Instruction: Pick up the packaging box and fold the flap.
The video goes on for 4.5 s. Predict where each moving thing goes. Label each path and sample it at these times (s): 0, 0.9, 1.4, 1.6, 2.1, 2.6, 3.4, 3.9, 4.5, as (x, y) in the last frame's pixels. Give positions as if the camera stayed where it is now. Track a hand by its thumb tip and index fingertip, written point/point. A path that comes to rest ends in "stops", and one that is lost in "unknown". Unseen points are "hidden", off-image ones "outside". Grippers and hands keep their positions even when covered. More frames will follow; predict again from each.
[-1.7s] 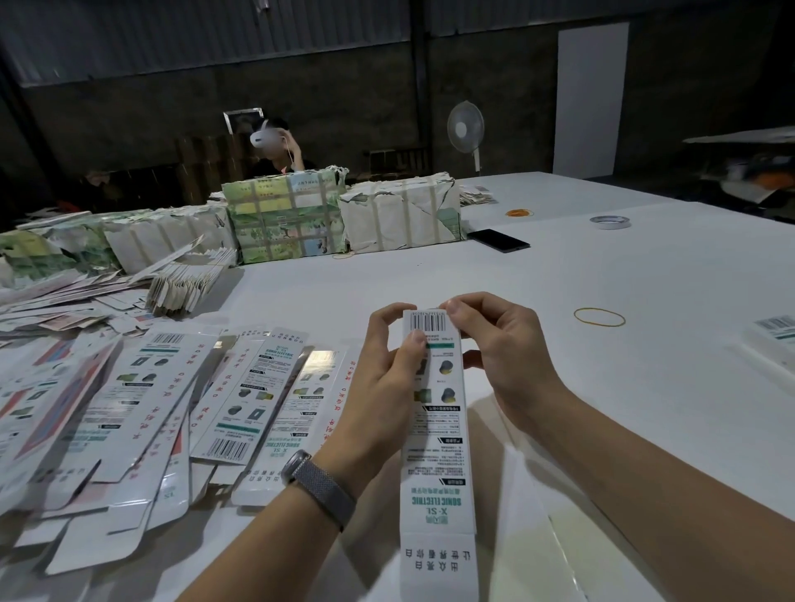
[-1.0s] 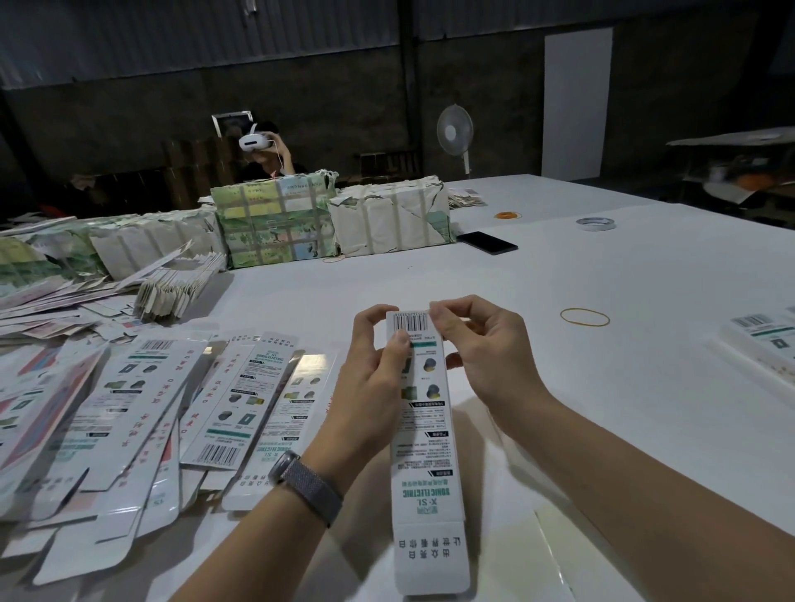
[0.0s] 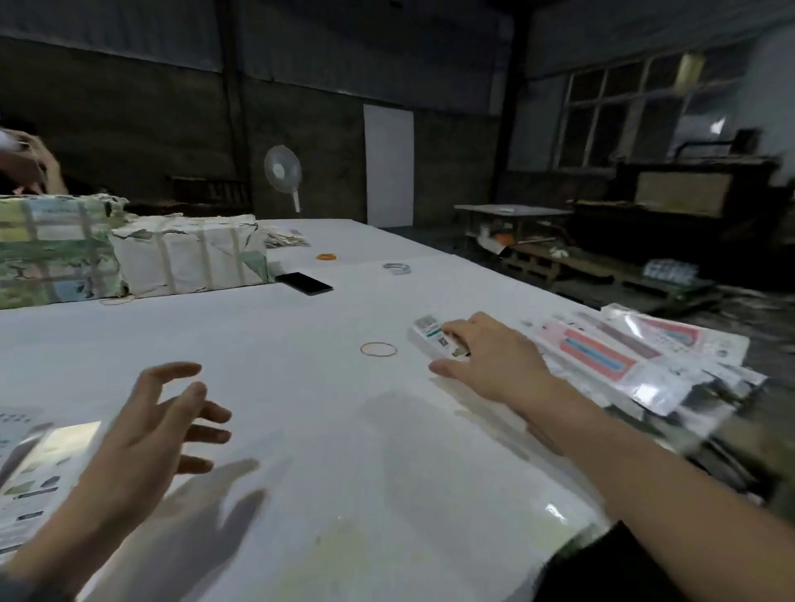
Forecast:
white toothbrush packaging box: (43, 482) (21, 507) (37, 511) (48, 496) (162, 365) (181, 414) (198, 446) (197, 445) (188, 457)
left hand: (188, 377)/(198, 365) (192, 442)/(184, 421) (134, 447)/(121, 421) (108, 445)/(108, 403) (172, 375)/(145, 296) (147, 353)/(177, 334) (176, 372)/(207, 371) (171, 371)/(166, 352) (132, 368)/(184, 354)
right hand: (429, 361)/(441, 326) (232, 410)/(222, 414) (230, 419)/(215, 427) (230, 423)/(212, 432) (197, 382)/(205, 339) (190, 390)/(214, 324) (215, 380)/(211, 338) (204, 390)/(202, 333) (184, 415)/(196, 342)

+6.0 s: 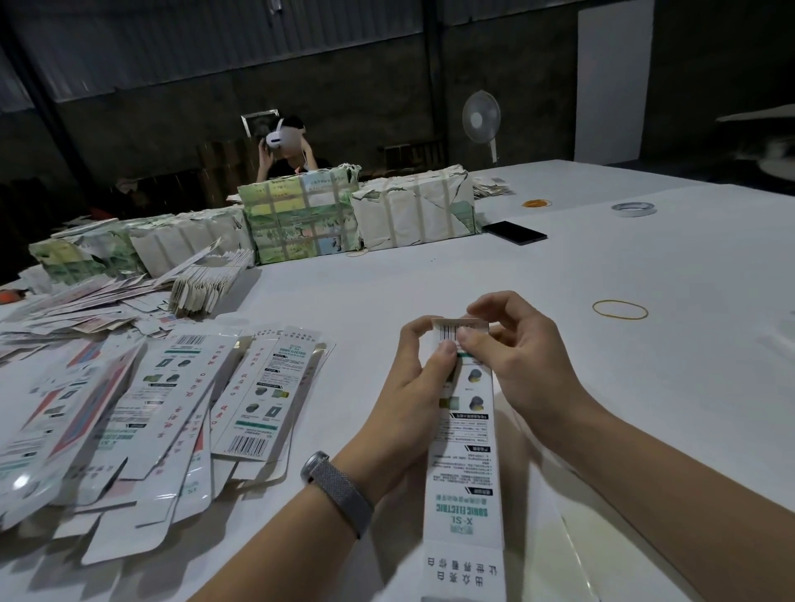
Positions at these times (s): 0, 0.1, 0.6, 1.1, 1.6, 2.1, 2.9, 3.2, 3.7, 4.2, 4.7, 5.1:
white toothbrush packaging box: (463, 453) (467, 454) (467, 465) (465, 469) (464, 471) (452, 464) (456, 418) (623, 402) outside outside hidden hidden
white toothbrush packaging box: (263, 392) (263, 392) (263, 392) (263, 392) (263, 392) (263, 392) (263, 392) (263, 392) (263, 392) (263, 392) (264, 389) (285, 384)
left hand: (451, 338)/(453, 325) (455, 341)/(457, 327) (464, 352)/(470, 339) (467, 354)/(472, 334) (468, 354)/(467, 327) (449, 340)/(445, 324) (399, 310)/(395, 307) (411, 309)/(422, 310) (453, 343)/(473, 344) (430, 364)/(445, 360) (337, 368)/(330, 350) (309, 364)/(341, 315)
right hand: (458, 328)/(465, 311) (462, 323)/(457, 316) (456, 337)/(459, 343) (463, 335)/(459, 341) (473, 330)/(463, 337) (462, 323)/(462, 332) (415, 387)/(416, 329) (530, 358)/(547, 289) outside (463, 322)/(465, 320) (448, 371)/(434, 373) (446, 372)/(431, 371)

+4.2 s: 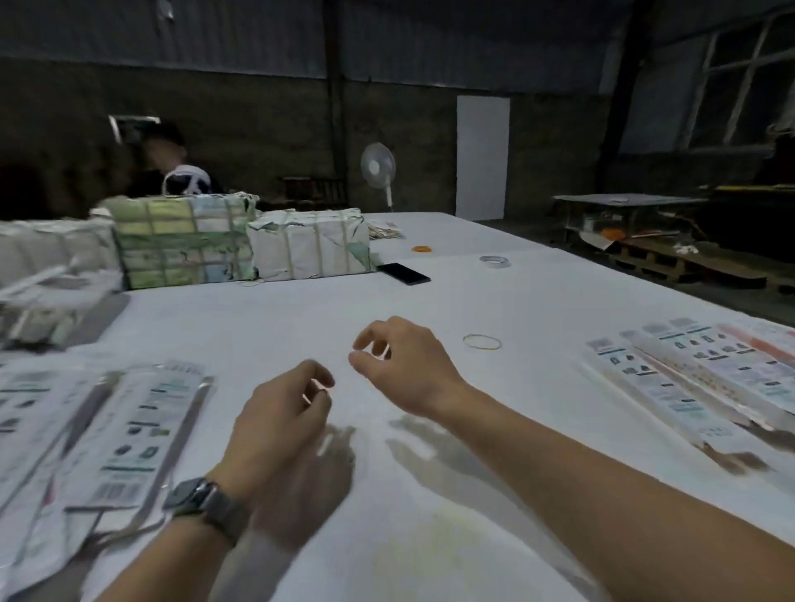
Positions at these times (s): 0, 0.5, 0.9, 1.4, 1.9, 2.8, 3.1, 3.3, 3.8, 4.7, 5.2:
white toothbrush packaging box: (137, 434) (131, 429) (161, 420) (309, 344) (312, 388) (310, 404) (310, 408) (324, 411) (326, 431) (324, 452) (324, 458)
left hand: (318, 394)/(331, 389) (219, 403)/(211, 384) (187, 400)/(227, 348) (309, 345)/(323, 280) (316, 347)/(309, 328) (302, 345)/(322, 340) (300, 349)/(318, 349) (317, 352)/(333, 354) (308, 351)/(296, 330) (327, 357)/(328, 337) (324, 361)/(311, 339)
right hand: (349, 353)/(351, 351) (335, 399)/(321, 401) (333, 400)/(318, 399) (313, 355)/(304, 329) (324, 359)/(314, 329) (327, 360)/(333, 317) (326, 362)/(334, 319) (334, 347)/(343, 312) (324, 357)/(336, 324) (344, 356)/(341, 347) (342, 356)/(355, 330)

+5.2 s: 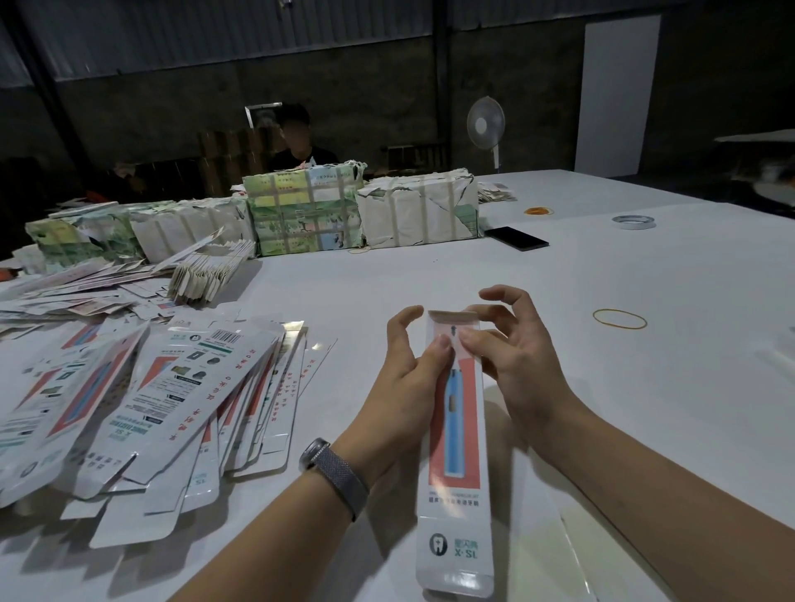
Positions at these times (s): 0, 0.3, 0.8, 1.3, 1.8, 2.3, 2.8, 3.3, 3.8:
white toothbrush packaging box: (455, 441) (457, 443) (467, 453) (470, 455) (470, 455) (464, 459) (461, 454) (456, 447) (463, 428)
left hand: (443, 329)/(428, 304) (448, 329)/(444, 312) (464, 336)/(460, 318) (471, 340)/(462, 306) (476, 342)/(460, 298) (470, 342)/(465, 307) (461, 335)/(454, 310) (445, 328)/(440, 303) (433, 317)/(422, 301)
right hand: (462, 325)/(477, 296) (466, 320)/(466, 298) (470, 321)/(457, 329) (467, 314)/(461, 326) (474, 309)/(465, 318) (483, 314)/(473, 324) (485, 301)/(457, 315) (472, 307)/(470, 324) (469, 297)/(469, 294)

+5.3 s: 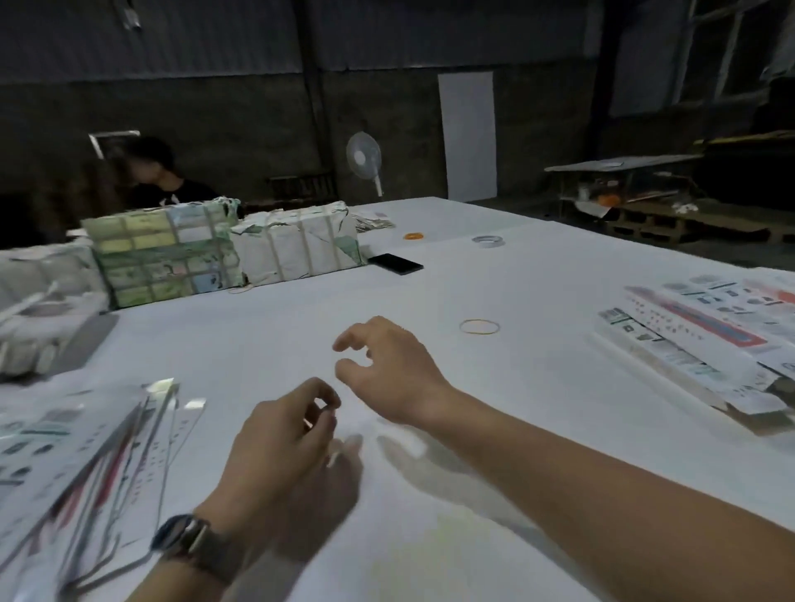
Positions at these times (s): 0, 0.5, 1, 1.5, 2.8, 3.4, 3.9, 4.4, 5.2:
white toothbrush packaging box: (37, 459) outside (99, 443) (274, 343) (313, 412) (331, 429) (325, 457) (336, 476) (335, 496)
left hand: (323, 410)/(337, 414) (133, 430)/(122, 390) (225, 358)/(265, 288) (280, 331)/(269, 302) (315, 357)/(325, 353) (323, 362)/(332, 372) (292, 361)/(299, 348) (316, 372)/(323, 355) (334, 385)/(338, 373)
right hand: (338, 364)/(331, 350) (332, 410)/(318, 409) (316, 395)/(313, 360) (321, 377)/(297, 351) (327, 365)/(320, 323) (339, 359)/(338, 312) (328, 377)/(319, 328) (345, 365)/(342, 360) (345, 366)/(345, 373)

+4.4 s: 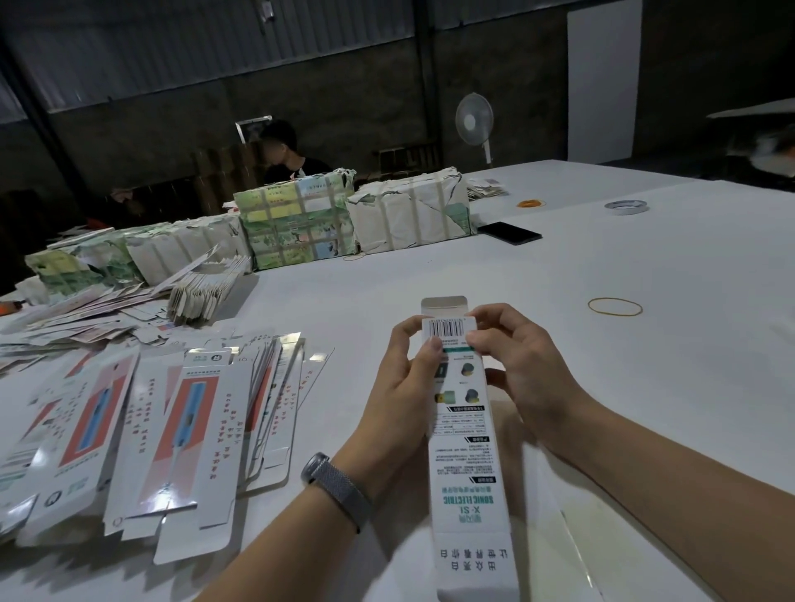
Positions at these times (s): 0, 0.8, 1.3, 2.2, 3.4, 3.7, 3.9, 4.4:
white toothbrush packaging box: (465, 447) (461, 466) (457, 468) (453, 468) (451, 355) (643, 342) outside outside
left hand: (437, 338)/(443, 322) (454, 354)/(458, 342) (458, 358)/(462, 345) (452, 355)/(459, 334) (397, 312)/(380, 304) (400, 317)/(397, 304) (430, 330)/(420, 309) (440, 343)/(448, 329)
right hand: (466, 335)/(463, 329) (465, 335)/(465, 343) (462, 341)/(456, 351) (477, 336)/(457, 348) (436, 379)/(430, 303) (599, 358)/(605, 281) outside (730, 317)/(723, 289)

